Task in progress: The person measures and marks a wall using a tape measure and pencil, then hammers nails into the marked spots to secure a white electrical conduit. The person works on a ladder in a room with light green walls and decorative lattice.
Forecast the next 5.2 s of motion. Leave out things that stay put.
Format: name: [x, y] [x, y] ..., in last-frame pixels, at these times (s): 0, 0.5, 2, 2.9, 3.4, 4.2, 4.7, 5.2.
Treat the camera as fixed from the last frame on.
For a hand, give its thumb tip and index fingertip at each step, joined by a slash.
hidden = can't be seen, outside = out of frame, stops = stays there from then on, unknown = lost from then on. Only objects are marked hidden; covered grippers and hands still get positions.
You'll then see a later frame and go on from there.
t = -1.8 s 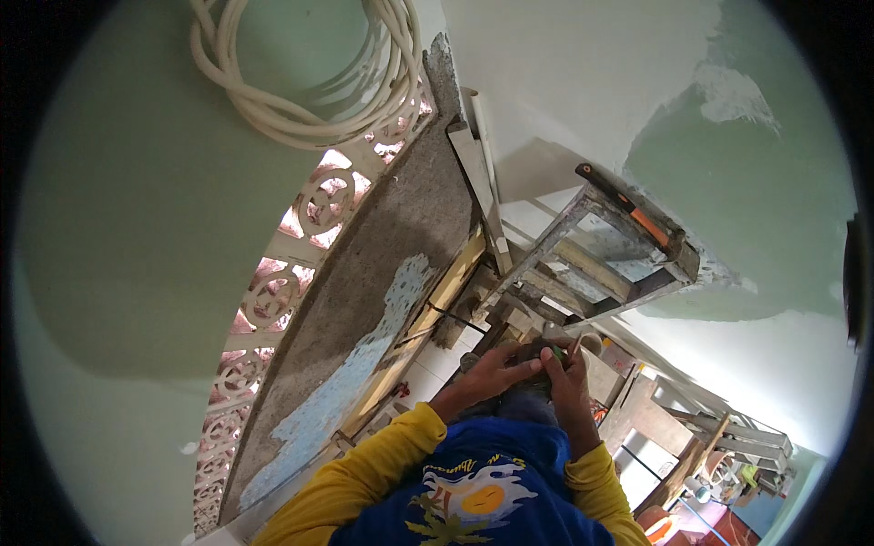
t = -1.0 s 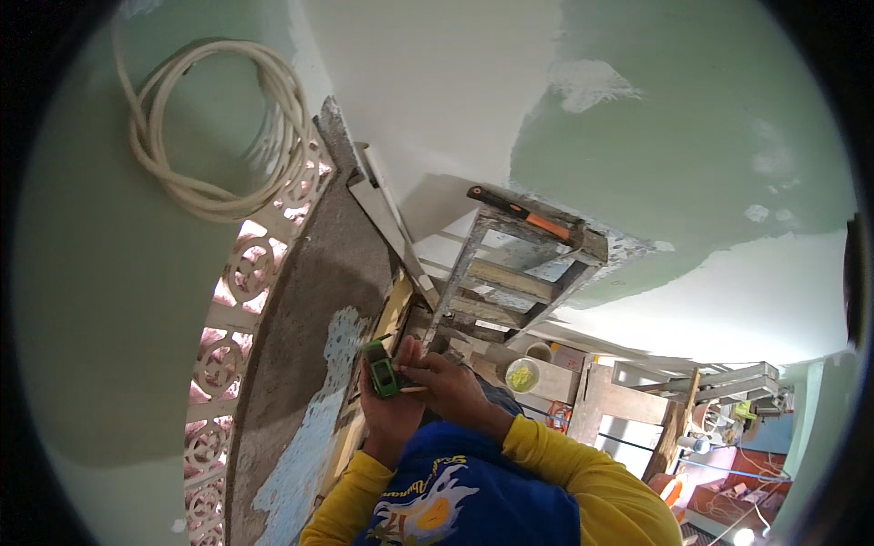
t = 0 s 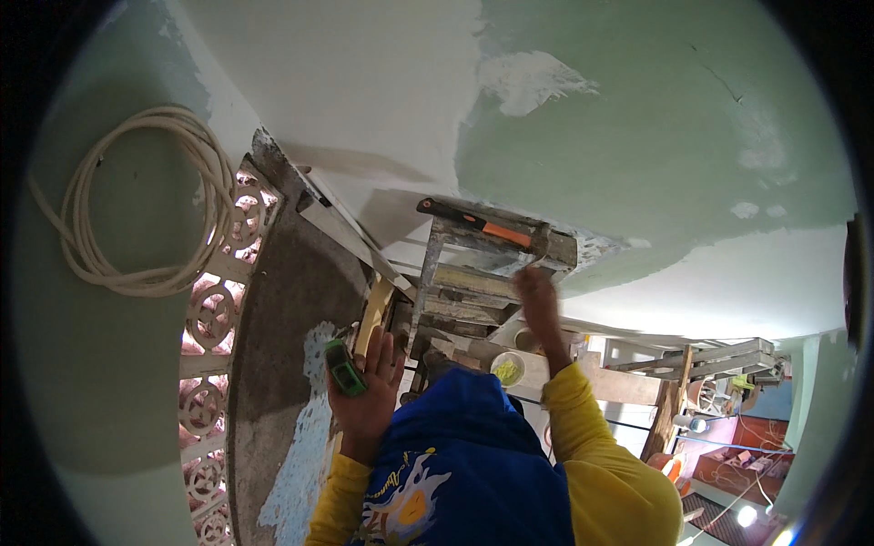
green tape measure with yellow blade: [344, 369] [340, 371] [323, 355] [376, 322] [383, 320] [325, 362] [287, 427] [266, 449]
wooden pencil: hidden hidden hidden [404, 301] [407, 297] [347, 355] [312, 388] [300, 403]
left hand: [328, 363]/[361, 364] [321, 364]/[355, 369] [305, 369]/[302, 357] [193, 237]/[204, 232] [211, 223]/[222, 216] [106, 214]/[123, 215] [38, 301]/[47, 290] unknown
right hand: [517, 279]/[515, 275] [560, 247]/[565, 249] [325, 398]/[308, 322] [378, 335]/[389, 298] [384, 334]/[395, 300] [344, 369]/[336, 315] [313, 421]/[292, 370] [293, 430]/[276, 384]

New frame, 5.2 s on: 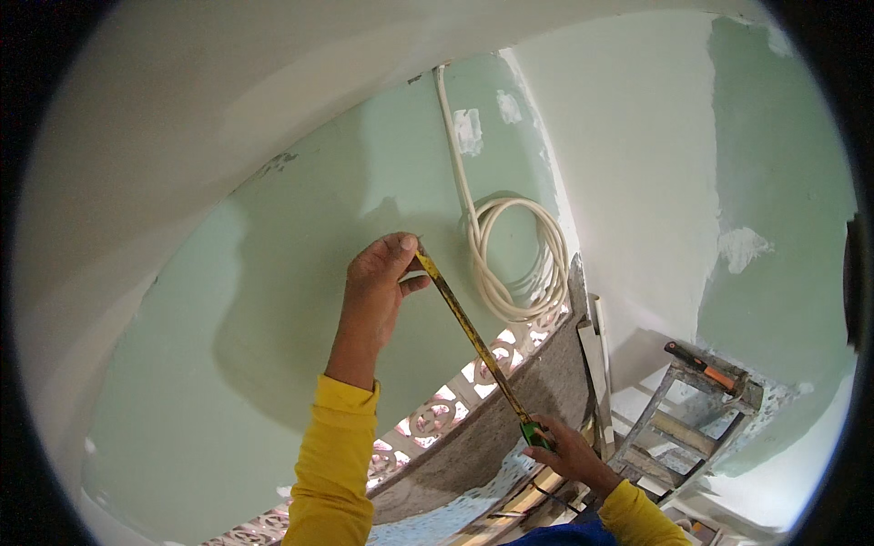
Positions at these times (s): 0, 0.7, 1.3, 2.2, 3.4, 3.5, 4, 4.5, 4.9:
green tape measure with yellow blade: [534, 433] [545, 347] [543, 318] [547, 249] [541, 246] [543, 245] [543, 246] [566, 230] [570, 244]
wooden pencil: [545, 438] hidden hidden [556, 249] [576, 184] [573, 206] [570, 251] [589, 236] [591, 253]
left hand: [411, 242]/[415, 243] [435, 229]/[432, 218] [451, 226]/[449, 214] [498, 160]/[508, 156] [500, 153]/[505, 154] [499, 154]/[504, 157] [502, 155]/[503, 156] [511, 146]/[515, 147] [509, 148]/[513, 146]
right hand: [527, 454]/[534, 420] [539, 359]/[544, 334] [536, 327]/[543, 305] [541, 255]/[547, 240] [564, 168]/[554, 168] [550, 197]/[556, 193] [539, 263]/[561, 254] [562, 250]/[578, 237] [571, 256]/[579, 250]

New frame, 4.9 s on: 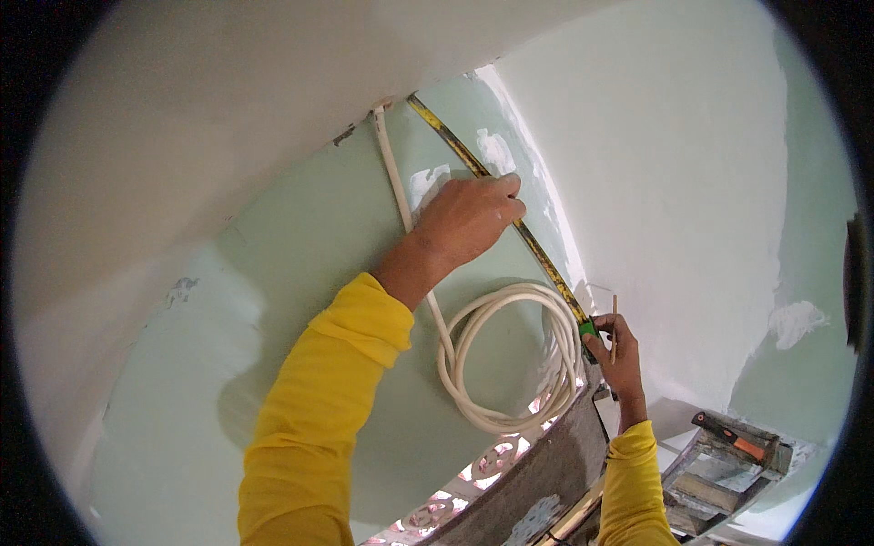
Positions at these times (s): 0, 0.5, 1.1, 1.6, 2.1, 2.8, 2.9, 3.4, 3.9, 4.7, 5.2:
green tape measure with yellow blade: [589, 332] [536, 260] [533, 257] [453, 128] [526, 245] [481, 150] [480, 150] [470, 136] [455, 106] stops
wooden pencil: [613, 329] [601, 351] [617, 300] [514, 185] [580, 197] [549, 215] [567, 219] [516, 159] [503, 153] stops
left hand: [504, 211]/[510, 206] [501, 209]/[509, 208] [500, 206]/[509, 207] [504, 207]/[499, 208] [515, 216]/[513, 217] [509, 209]/[511, 204] [507, 209]/[512, 203] [514, 204]/[515, 193] [511, 206]/[511, 185] stops
right hand: [588, 336]/[598, 325] [584, 354]/[587, 347] [613, 278]/[599, 267] [502, 170]/[495, 164] [562, 188]/[551, 173] [561, 209]/[554, 186] [559, 204]/[549, 185] [509, 146]/[498, 138] [486, 146]/[483, 143] stops

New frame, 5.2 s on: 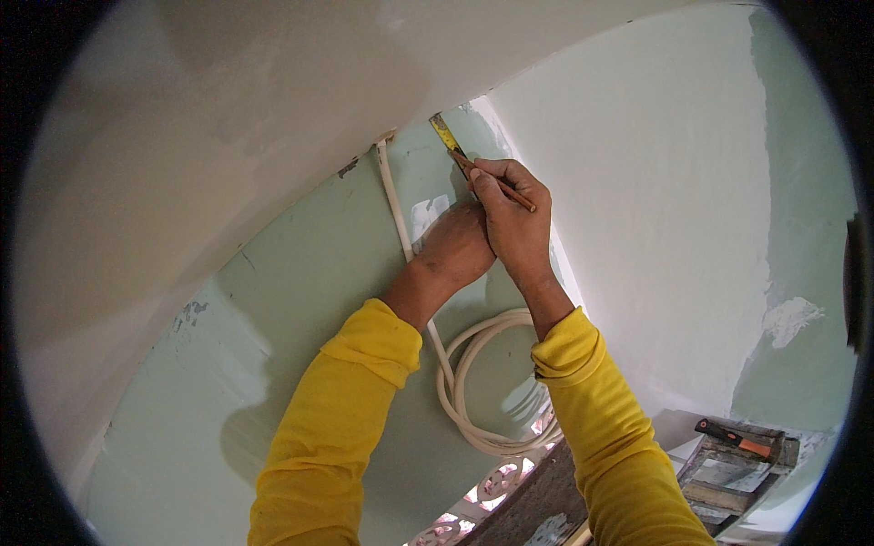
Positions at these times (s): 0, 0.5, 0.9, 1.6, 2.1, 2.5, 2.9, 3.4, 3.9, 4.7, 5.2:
green tape measure with yellow blade: [448, 138] [445, 139] [447, 140] [447, 138] [446, 138] [448, 143] [467, 175] [482, 189] [624, 400] outside outside
wooden pencil: [494, 182] [491, 184] [489, 184] [493, 182] [494, 182] [487, 184] [549, 198] hidden hidden hidden hidden
left hand: [505, 231]/[503, 207] [502, 235]/[503, 208] [503, 234]/[505, 205] [500, 238]/[500, 211] [500, 236]/[502, 210] [500, 234]/[504, 207] [492, 237]/[499, 231] [501, 239]/[509, 231] [494, 403]/[507, 383] outside outside
right hand: [478, 175]/[473, 170] [478, 175]/[471, 171] [478, 176]/[471, 171] [479, 175]/[474, 170] [479, 175]/[472, 171] [476, 179]/[469, 173] [558, 170]/[531, 174] [525, 273]/[530, 263] [619, 288]/[614, 277] outside outside

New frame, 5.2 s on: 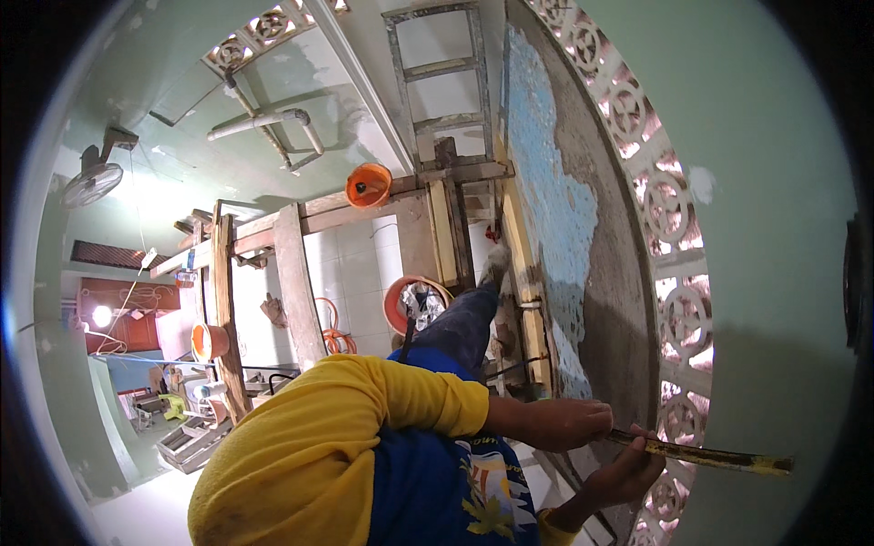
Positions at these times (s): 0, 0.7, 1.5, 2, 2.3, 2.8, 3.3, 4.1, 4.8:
green tape measure with yellow blade: [669, 449] [589, 168] [459, 70] outside outside outside outside outside outside
left hand: [595, 441]/[599, 431] [544, 183]/[541, 172] [518, 67]/[517, 66] [524, 27]/[540, 6] outside outside outside outside outside
right hand: [646, 442]/[646, 433] [622, 154]/[626, 168] [595, 29]/[605, 44] outside outside outside unknown

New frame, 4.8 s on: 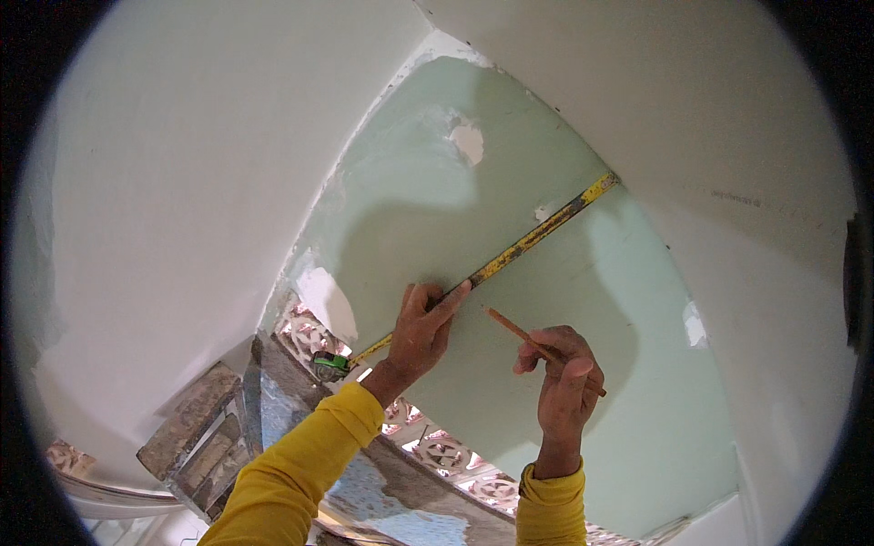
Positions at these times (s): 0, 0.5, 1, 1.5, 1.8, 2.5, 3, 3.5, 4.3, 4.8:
wooden pencil: [544, 351] [558, 299] [497, 218] [556, 230] [543, 220] [479, 173] [481, 173] [485, 174] stops
left hand: [450, 310]/[468, 284] [449, 315]/[467, 286] [429, 294]/[441, 265] [431, 289]/[442, 255] [430, 288]/[442, 254] [438, 295]/[436, 271] [450, 301]/[440, 274] [443, 300]/[437, 272] stops
right hand: [586, 363]/[535, 339] [546, 282]/[547, 276] [491, 228]/[491, 219] [541, 207]/[546, 198] [528, 202]/[534, 195] [463, 161]/[471, 153] [468, 153]/[472, 152] [474, 155]/[480, 151] stops

